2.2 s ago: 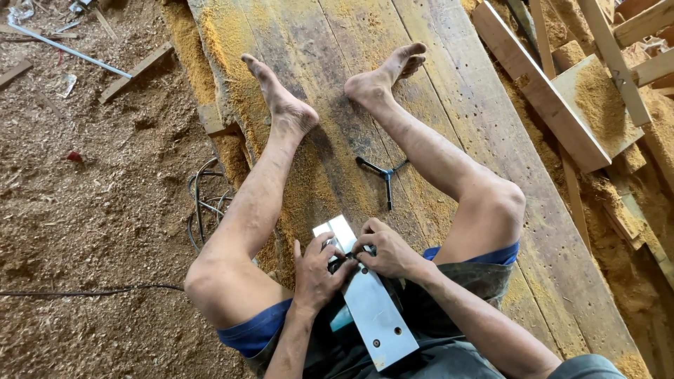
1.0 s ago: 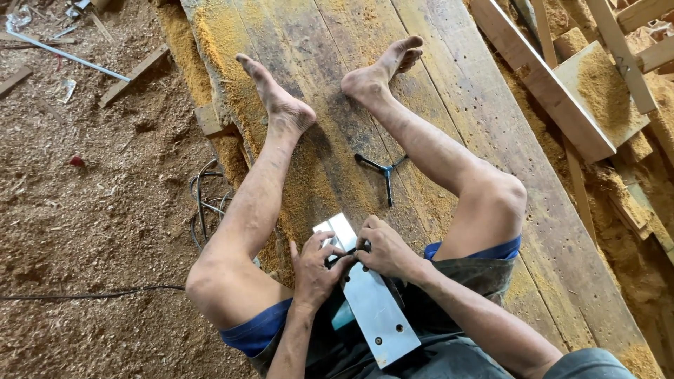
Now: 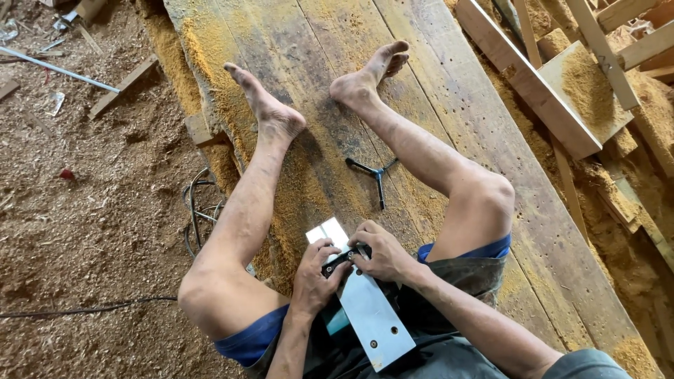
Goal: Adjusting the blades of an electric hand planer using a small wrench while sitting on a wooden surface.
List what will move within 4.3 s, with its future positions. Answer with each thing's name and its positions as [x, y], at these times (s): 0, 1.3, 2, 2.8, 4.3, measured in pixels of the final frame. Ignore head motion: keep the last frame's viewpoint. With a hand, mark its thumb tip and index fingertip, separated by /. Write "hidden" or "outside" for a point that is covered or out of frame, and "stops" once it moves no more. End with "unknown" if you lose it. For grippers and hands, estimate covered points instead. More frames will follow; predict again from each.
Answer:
left hand: [349, 265]/[340, 258] [345, 269]/[341, 254] [334, 273]/[334, 266] [333, 269]/[331, 262] [345, 258]/[343, 252]

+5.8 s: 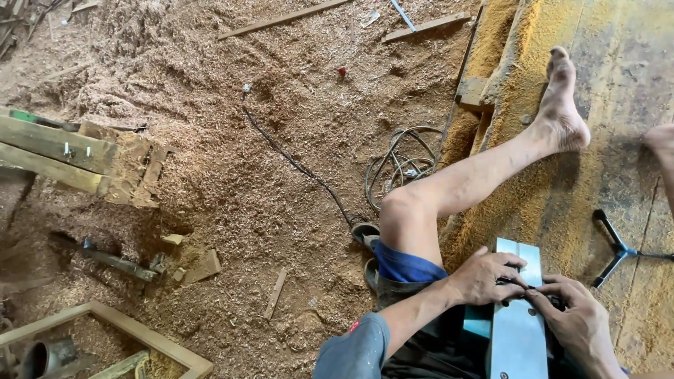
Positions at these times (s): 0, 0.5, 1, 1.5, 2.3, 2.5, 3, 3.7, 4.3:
electric hand planer with silver sole and teal body: [517, 319] [517, 321] [519, 322] [516, 322] [521, 323] [527, 323] stops
left hand: [522, 295]/[520, 290] [523, 296]/[516, 289] [521, 292]/[519, 286] [503, 288]/[502, 284] [518, 294]/[518, 282] [528, 298]/[526, 288] [527, 298]/[520, 281] [527, 298]/[528, 290] [525, 297]/[529, 290]
right hand: [531, 301]/[539, 294] [531, 301]/[537, 295] [535, 302]/[534, 294] [534, 302]/[534, 295] [534, 298]/[537, 293] [537, 299]/[543, 295] [537, 301]/[537, 299] [545, 305]/[539, 298] [541, 300]/[542, 302]

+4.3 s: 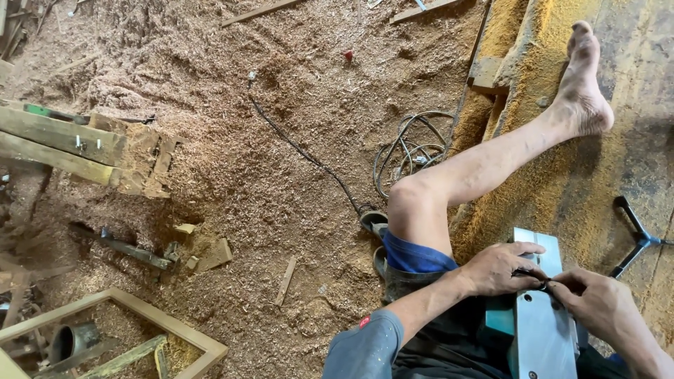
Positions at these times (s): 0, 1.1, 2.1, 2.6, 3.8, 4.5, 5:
electric hand planer with silver sole and teal body: [542, 313] [545, 314] [544, 316] [538, 311] [527, 308] stops
small dark bolt: hidden hidden [555, 289] [591, 265] [597, 272] stops
left hand: [537, 285]/[542, 277] [539, 285]/[542, 278] [540, 288]/[542, 281] [544, 290]/[544, 281] [539, 288]/[533, 273] stops
right hand: [554, 288]/[556, 290] [556, 291]/[552, 289] [570, 289]/[565, 287] [598, 271]/[598, 270] [564, 277]/[558, 275] stops

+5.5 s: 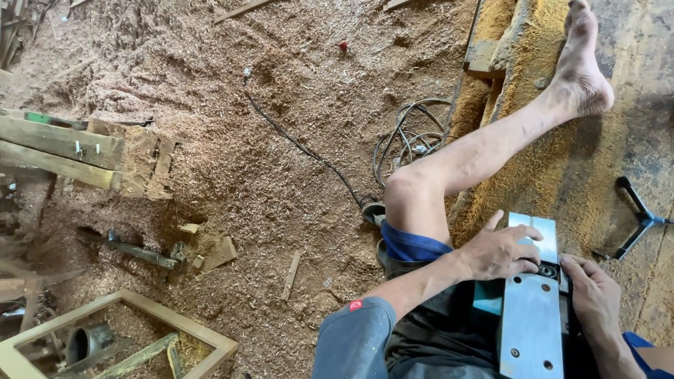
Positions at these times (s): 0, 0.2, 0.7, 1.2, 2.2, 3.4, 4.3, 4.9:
electric hand planer with silver sole and teal body: [531, 295] [531, 295] [528, 296] [529, 298] [525, 301] [514, 305] stops
left hand: [534, 272]/[534, 263] [541, 271]/[530, 255] [536, 273]/[530, 259] [542, 273]/[533, 257] [522, 269]/[525, 265] [519, 272]/[512, 259] [534, 268]/[507, 256] [533, 269]/[510, 256]
right hand: [567, 263]/[562, 263] [568, 263]/[563, 261] [564, 263]/[559, 262] [564, 264]/[559, 262] [560, 266]/[553, 264] [550, 263]/[543, 259] stops

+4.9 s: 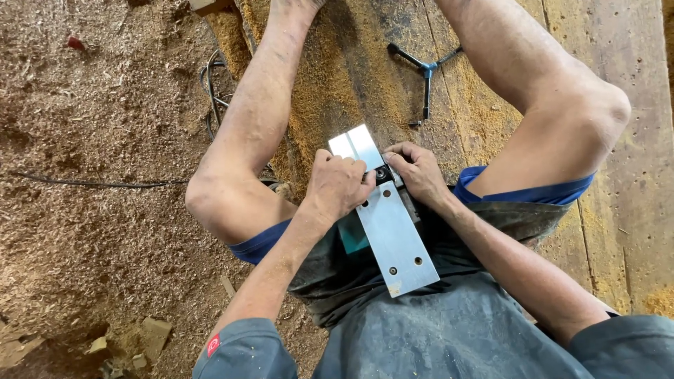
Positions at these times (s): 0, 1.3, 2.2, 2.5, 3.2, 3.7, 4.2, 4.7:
electric hand planer with silver sole and teal body: [382, 211] [381, 211] [383, 211] [392, 206] [377, 202] [362, 210] [354, 209] [345, 203]
left hand: [376, 173]/[356, 173] [380, 182]/[361, 167] [366, 171]/[359, 160] [358, 189]/[363, 183] [354, 186]/[350, 179] [334, 192]/[325, 186] [327, 193]/[315, 190] outside
right hand: [386, 157]/[382, 156] [385, 157]/[382, 156] [386, 151]/[384, 145] [382, 151]/[384, 135] [387, 159]/[382, 149] [388, 170]/[378, 160] [381, 173]/[372, 165] [369, 186]/[357, 179]

